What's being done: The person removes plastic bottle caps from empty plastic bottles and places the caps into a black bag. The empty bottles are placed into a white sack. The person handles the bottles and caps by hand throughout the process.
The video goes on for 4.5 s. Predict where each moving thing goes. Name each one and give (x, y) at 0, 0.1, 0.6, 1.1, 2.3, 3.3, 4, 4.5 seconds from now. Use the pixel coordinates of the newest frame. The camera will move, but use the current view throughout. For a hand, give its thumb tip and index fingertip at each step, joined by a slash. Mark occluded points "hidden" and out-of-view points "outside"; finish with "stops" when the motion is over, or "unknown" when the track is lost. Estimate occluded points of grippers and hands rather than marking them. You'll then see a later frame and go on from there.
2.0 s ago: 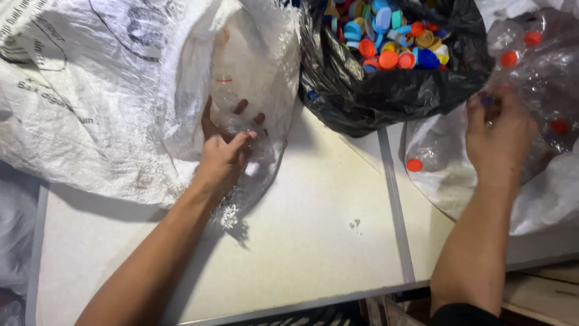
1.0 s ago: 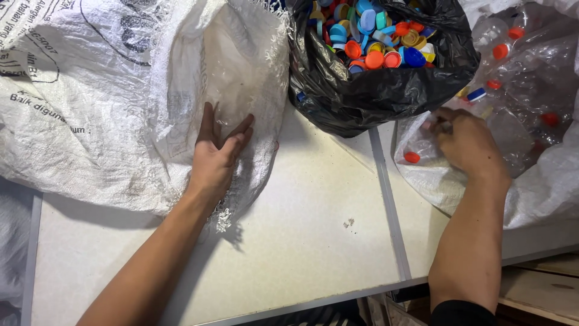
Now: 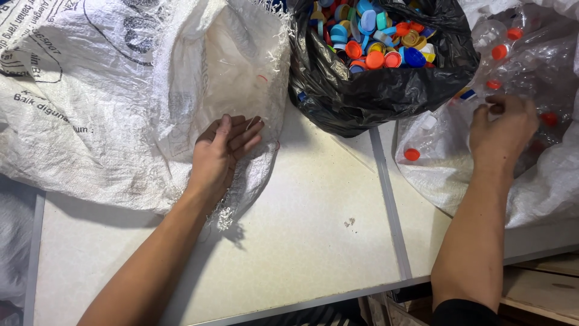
clear bottle with red neck ring: (241, 102) (239, 98) (233, 89) (228, 86) (228, 86) (228, 86) hidden hidden
medium clear plastic bottle: (493, 127) (493, 129) (490, 129) (486, 131) (306, 138) (287, 148) (240, 95) (225, 86)
dark blue bottle cap: (468, 94) (468, 96) (466, 96) (463, 97) (361, 124) (344, 152) (385, 57) hidden
left hand: (228, 119)/(243, 116) (230, 119)/(240, 110) (247, 128)/(212, 94) (247, 127)/(235, 101) (284, 176)/(288, 142) (257, 138)/(263, 140) (219, 126)/(242, 121) (202, 124)/(225, 108)
right hand: (481, 113)/(487, 105) (462, 121)/(479, 108) (474, 121)/(501, 103) (460, 119)/(491, 108) (349, 132)/(365, 114) (334, 164)/(340, 144) (408, 107)/(444, 69) (476, 107)/(487, 88)

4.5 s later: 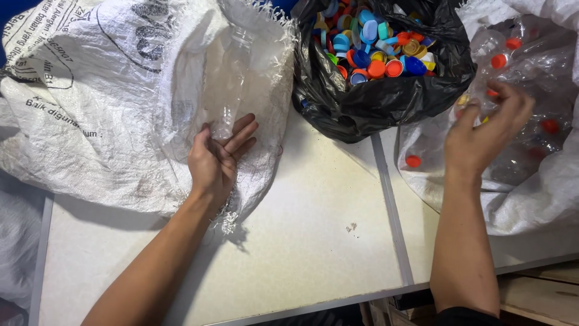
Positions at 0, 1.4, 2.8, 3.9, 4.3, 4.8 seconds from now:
small clear plastic bottle: hidden (502, 134) (294, 166) (299, 167) (295, 171) (244, 122)
orange-red bottle cap: hidden (493, 106) (332, 167) (334, 161) (327, 169) (390, 150)
left hand: (207, 127)/(229, 112) (262, 139)/(224, 99) (293, 175)/(289, 144) (288, 173)/(292, 160) (279, 170)/(287, 167) (245, 136)/(264, 135)
right hand: (475, 112)/(486, 93) (480, 116)/(496, 106) (312, 172)/(339, 166) (324, 168)/(336, 160) (314, 185)/(330, 159) (379, 154)/(401, 142)

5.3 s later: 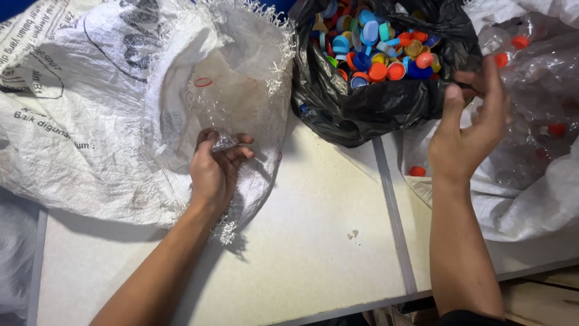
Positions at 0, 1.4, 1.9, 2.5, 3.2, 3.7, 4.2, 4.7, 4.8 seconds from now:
small clear plastic bottle: (215, 116) (219, 102) hidden hidden hidden hidden hidden hidden hidden
large crumpled clear bottle: hidden (514, 105) (524, 94) (522, 84) (379, 81) (322, 140) (323, 145) (323, 137) (323, 137)
yellow bottle cap: hidden hidden (502, 75) (481, 123) (447, 182) (428, 119) (427, 116) stops
left hand: (213, 134)/(223, 129) (257, 148)/(268, 145) (260, 149)/(271, 151) (261, 150)/(272, 153) (261, 148)/(263, 133) (252, 152)/(232, 108) (256, 147)/(250, 124) (248, 141)/(247, 124) (247, 141)/(247, 124)
right hand: (451, 88)/(488, 61) (464, 135)/(496, 113) (493, 114)/(537, 89) (459, 131)/(528, 116) (418, 165)/(465, 151) (422, 121)/(416, 129) (425, 103)/(422, 133) (430, 120)/(440, 98) (439, 115)/(449, 89)

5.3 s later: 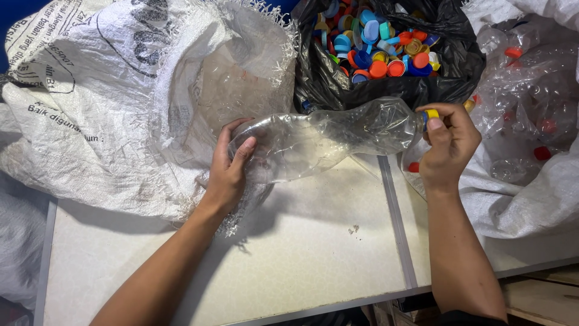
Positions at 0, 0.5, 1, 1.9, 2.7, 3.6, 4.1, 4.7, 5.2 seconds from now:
large crumpled clear bottle: (326, 139) (325, 135) (327, 138) (325, 136) (332, 146) (296, 98) (231, 123) hidden hidden
yellow bottle cap: (432, 115) (429, 112) (435, 120) (503, 114) (411, 49) stops
left hand: (252, 141)/(252, 123) (249, 139)/(250, 123) (251, 141)/(251, 124) (250, 138)/(250, 122) (250, 140)/(254, 125) (266, 150)/(274, 153) (289, 175)/(294, 170) (290, 182)/(288, 165) (296, 173)/(297, 169)
right hand: (435, 118)/(424, 116) (441, 109)/(438, 96) (438, 131)/(442, 112) (484, 119)/(500, 127) (440, 132)/(433, 119) (394, 139)/(401, 120) (306, 142)/(313, 122) (191, 132)/(174, 108) (324, 158)/(314, 138)

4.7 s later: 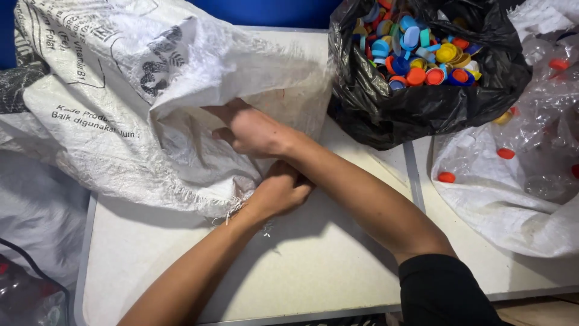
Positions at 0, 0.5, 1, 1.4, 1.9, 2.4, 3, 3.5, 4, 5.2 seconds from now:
slim-necked clear bottle: hidden hidden (542, 94) (546, 77) (556, 72) (341, 150) (340, 160) (338, 154) (339, 156) (343, 159)
white bottle cap: hidden hidden hidden (539, 126) (476, 138) (411, 149) (410, 158) (420, 149) (419, 148) (426, 154)
white woven sack with print: (176, 104) (186, 111) (186, 113) (183, 113) (178, 111) stops
left hand: (312, 183)/(309, 165) (319, 175)/(319, 171) (317, 169)/(318, 167) (315, 168)/(317, 166) (312, 164)/(311, 145) (311, 163)/(292, 117) (318, 180)/(302, 138) (296, 149)/(294, 140) stops
right hand: (216, 129)/(201, 105) (351, 163)/(342, 141) (496, 121)/(506, 119) (524, 124)/(550, 115) outside (421, 124)/(419, 147) (421, 126)/(415, 166) (421, 152)/(425, 138) (434, 149)/(431, 140) (433, 160)/(445, 131)

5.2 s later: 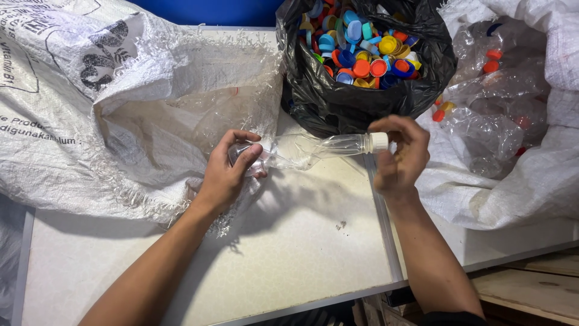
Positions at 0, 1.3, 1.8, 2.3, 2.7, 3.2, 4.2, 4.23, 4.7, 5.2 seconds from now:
slim-necked clear bottle: (303, 151) (292, 126) (269, 124) hidden hidden hidden hidden hidden hidden hidden
white bottle cap: (379, 142) (345, 78) stops
long clear plastic bottle: hidden hidden hidden hidden hidden hidden hidden hidden (476, 111) (432, 107)
left hand: (257, 147)/(257, 140) (233, 133)/(247, 140) (282, 172)/(280, 169) (281, 183)/(283, 169) (283, 179)/(282, 175) (286, 178)/(283, 177) (274, 159)/(279, 151) (274, 160)/(279, 152) (279, 157)/(277, 145) (290, 167)/(265, 116)
right hand: (383, 145)/(393, 118) (369, 134)/(388, 106) (301, 136)/(315, 120) (161, 122)/(150, 106) (222, 144)/(215, 128) (279, 137)/(271, 117) (428, 95)/(441, 90) (429, 94)/(443, 88) (452, 86)/(461, 73) (450, 92)/(464, 80)

